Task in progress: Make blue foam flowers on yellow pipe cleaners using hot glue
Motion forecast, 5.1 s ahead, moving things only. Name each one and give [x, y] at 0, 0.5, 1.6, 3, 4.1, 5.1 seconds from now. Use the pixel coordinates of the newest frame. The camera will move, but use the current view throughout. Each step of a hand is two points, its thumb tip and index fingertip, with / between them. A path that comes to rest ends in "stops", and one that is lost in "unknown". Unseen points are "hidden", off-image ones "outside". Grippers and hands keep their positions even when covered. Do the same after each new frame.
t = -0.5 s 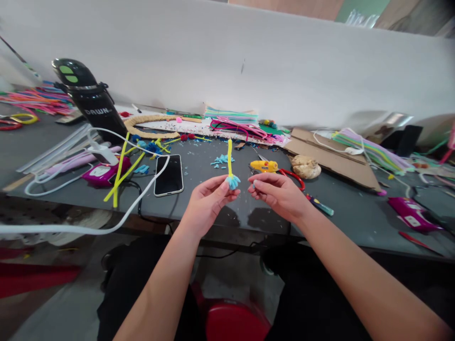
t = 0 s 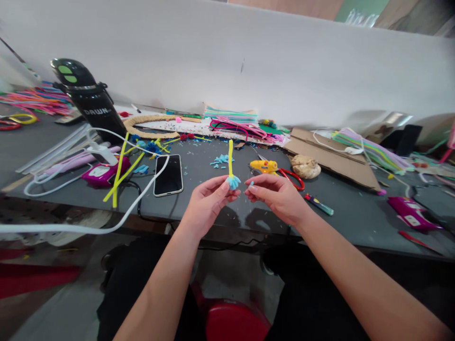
blue flower on yellow pipe cleaner: [232, 173] [233, 174] [236, 176] [237, 177] [240, 177] [243, 178]
small blue petal: [252, 184] [249, 187] [248, 183] [243, 188] hidden hidden
left hand: [230, 185]/[232, 179] [231, 185]/[234, 179] [234, 187]/[237, 181] [239, 192]/[240, 186] [237, 190]/[240, 181] [240, 193]/[239, 183]
right hand: [252, 189]/[247, 184] [251, 187]/[246, 182] [253, 184]/[250, 181] [251, 195]/[244, 192] [253, 188]/[252, 188] [252, 194]/[249, 196]

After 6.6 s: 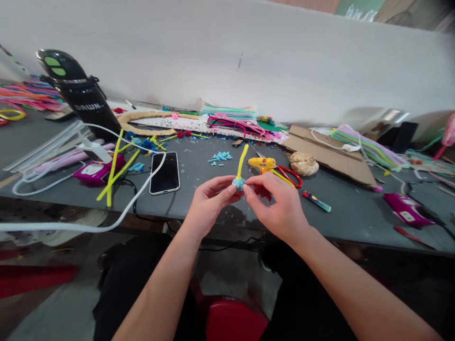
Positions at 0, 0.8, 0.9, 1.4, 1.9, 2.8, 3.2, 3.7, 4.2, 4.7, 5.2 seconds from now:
blue flower on yellow pipe cleaner: [240, 174] [238, 175] [238, 174] [229, 171] [208, 165] [224, 170] [234, 174] [234, 175] [236, 176] [240, 179] [240, 180]
left hand: [237, 188]/[238, 180] [237, 188]/[237, 181] [236, 187]/[236, 181] [227, 182]/[227, 176] [206, 173]/[210, 170] [222, 179]/[225, 175] [230, 182]/[233, 179] [232, 184]/[235, 180] [234, 185]/[236, 181] [239, 189]/[239, 183] [240, 190]/[240, 184]
right hand: [247, 191]/[245, 188] [246, 193]/[240, 190] [247, 194]/[239, 191] [253, 181]/[248, 179] [220, 165]/[219, 166] [243, 187]/[238, 181] [247, 186]/[244, 184] [246, 188]/[241, 181] [249, 189]/[247, 188] [252, 189]/[248, 190] [247, 191]/[245, 194]

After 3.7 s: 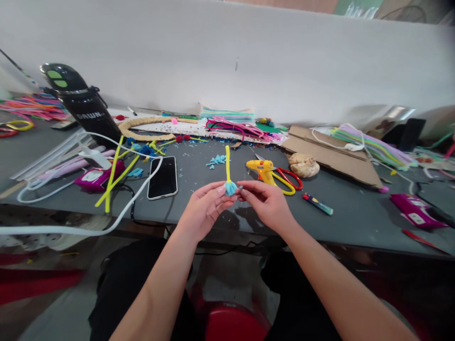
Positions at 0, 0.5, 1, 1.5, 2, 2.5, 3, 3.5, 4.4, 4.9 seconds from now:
left hand: [227, 189]/[230, 184] [229, 189]/[231, 185] [233, 194]/[234, 187] [235, 194]/[235, 188] [234, 194]/[234, 187] [227, 189]/[230, 182] [230, 190]/[232, 184] [232, 192]/[235, 188] [231, 191]/[234, 187] [229, 190]/[232, 187]
right hand: [241, 192]/[236, 185] [245, 193]/[242, 192] [248, 193]/[244, 194] [243, 196]/[240, 198] [242, 198]/[236, 197] [244, 200]/[233, 188] [242, 201]/[233, 189] [244, 199]/[235, 193] [243, 199]/[235, 194] [242, 204]/[230, 192]

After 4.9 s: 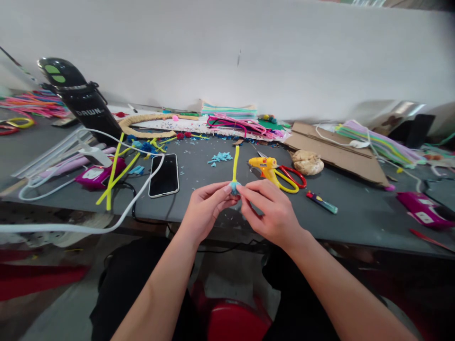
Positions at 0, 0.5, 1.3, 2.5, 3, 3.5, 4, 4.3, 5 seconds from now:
blue flower on yellow pipe cleaner: [235, 178] [235, 178] [240, 188] [230, 202] [250, 189] [252, 192] [239, 184] [237, 190] [242, 205]
left hand: [232, 188]/[235, 184] [231, 186]/[236, 185] [234, 186]/[237, 196] [213, 183]/[214, 179] [215, 184]/[216, 180] [244, 211]/[246, 183] [237, 194]/[237, 175] [234, 186]/[234, 177] [237, 193]/[238, 184]
right hand: [246, 202]/[234, 190] [247, 193]/[239, 183] [254, 186]/[247, 169] [241, 196]/[235, 201] [247, 192]/[241, 188] [248, 193]/[245, 188] [244, 196]/[241, 191] [242, 203]/[238, 198] [246, 197]/[238, 187]

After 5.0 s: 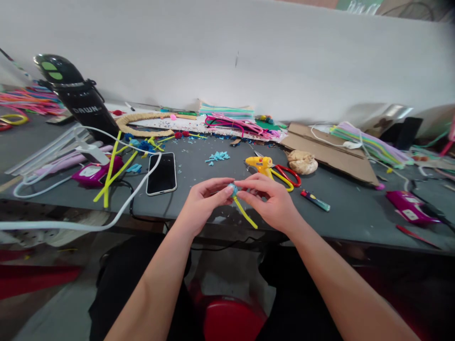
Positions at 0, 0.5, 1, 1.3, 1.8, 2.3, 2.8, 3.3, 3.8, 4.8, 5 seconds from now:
blue flower on yellow pipe cleaner: [238, 202] [239, 200] [237, 197] [237, 196] [237, 198] [229, 193] [229, 192] [229, 192] [229, 193] [229, 191] [221, 183]
yellow hot glue gun: [262, 165] [262, 165] [262, 165] [262, 165] [261, 166] [268, 175] [264, 183] [263, 183] [264, 183] [266, 184] [270, 180]
left hand: [233, 190]/[234, 181] [231, 189]/[232, 182] [228, 185]/[230, 179] [229, 185]/[230, 180] [230, 186]/[231, 181] [221, 182]/[222, 178] [222, 182]/[222, 177] [221, 182]/[222, 177] [222, 182]/[222, 177] [220, 180]/[220, 175] [213, 175]/[212, 169]
right hand: [241, 193]/[234, 185] [242, 191]/[241, 193] [273, 172]/[275, 171] [293, 170]/[288, 169] [253, 174]/[262, 174] [262, 185]/[261, 183] [259, 196]/[258, 193] [258, 197]/[256, 195] [259, 197]/[258, 196] [260, 196]/[260, 196] [262, 192]/[262, 191]

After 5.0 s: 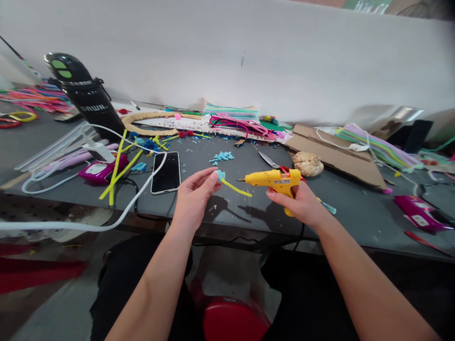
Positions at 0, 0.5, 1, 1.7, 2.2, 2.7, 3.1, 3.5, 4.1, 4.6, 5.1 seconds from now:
blue flower on yellow pipe cleaner: [227, 184] [235, 191] [235, 191] [241, 196] [245, 208] [244, 214] [244, 214] [244, 217] [248, 212] stops
yellow hot glue gun: [278, 182] [275, 171] stops
small blue petal: hidden hidden hidden [263, 186] [253, 197] [250, 200] hidden hidden hidden hidden hidden
left hand: [219, 175]/[218, 169] [226, 179]/[228, 175] [227, 178]/[228, 174] [234, 184]/[235, 178] [244, 192]/[247, 190] [247, 196]/[253, 194] [248, 198]/[253, 200] [248, 198]/[253, 199] [247, 196]/[249, 192] stops
right hand: [268, 194]/[268, 192] [265, 176]/[274, 178] [300, 173]/[296, 164] [267, 185]/[265, 186] [258, 195]/[257, 197] [257, 201]/[254, 204] [257, 202]/[254, 205] [259, 202]/[251, 203] [255, 199]/[255, 201] stops

